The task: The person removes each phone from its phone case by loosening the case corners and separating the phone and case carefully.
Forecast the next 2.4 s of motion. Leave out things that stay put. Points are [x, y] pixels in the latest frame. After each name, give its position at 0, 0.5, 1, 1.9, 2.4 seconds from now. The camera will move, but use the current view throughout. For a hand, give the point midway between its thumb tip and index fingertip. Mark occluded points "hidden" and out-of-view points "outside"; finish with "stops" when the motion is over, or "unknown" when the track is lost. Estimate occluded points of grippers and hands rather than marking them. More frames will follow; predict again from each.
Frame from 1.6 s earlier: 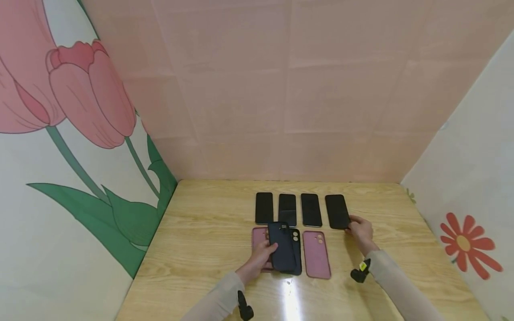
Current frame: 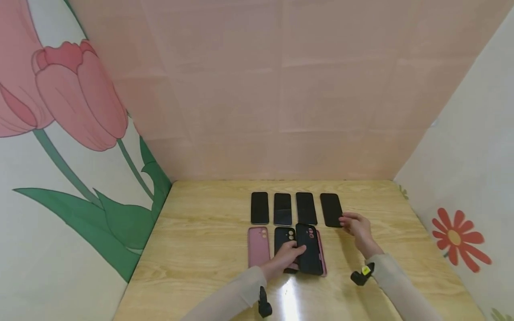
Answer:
black phone case: [309, 249] [325, 251] [335, 255] stops
left hand: [316, 247] [333, 250] [343, 255] [343, 252] [340, 251]
right hand: [354, 217] [355, 217] [369, 217] stops

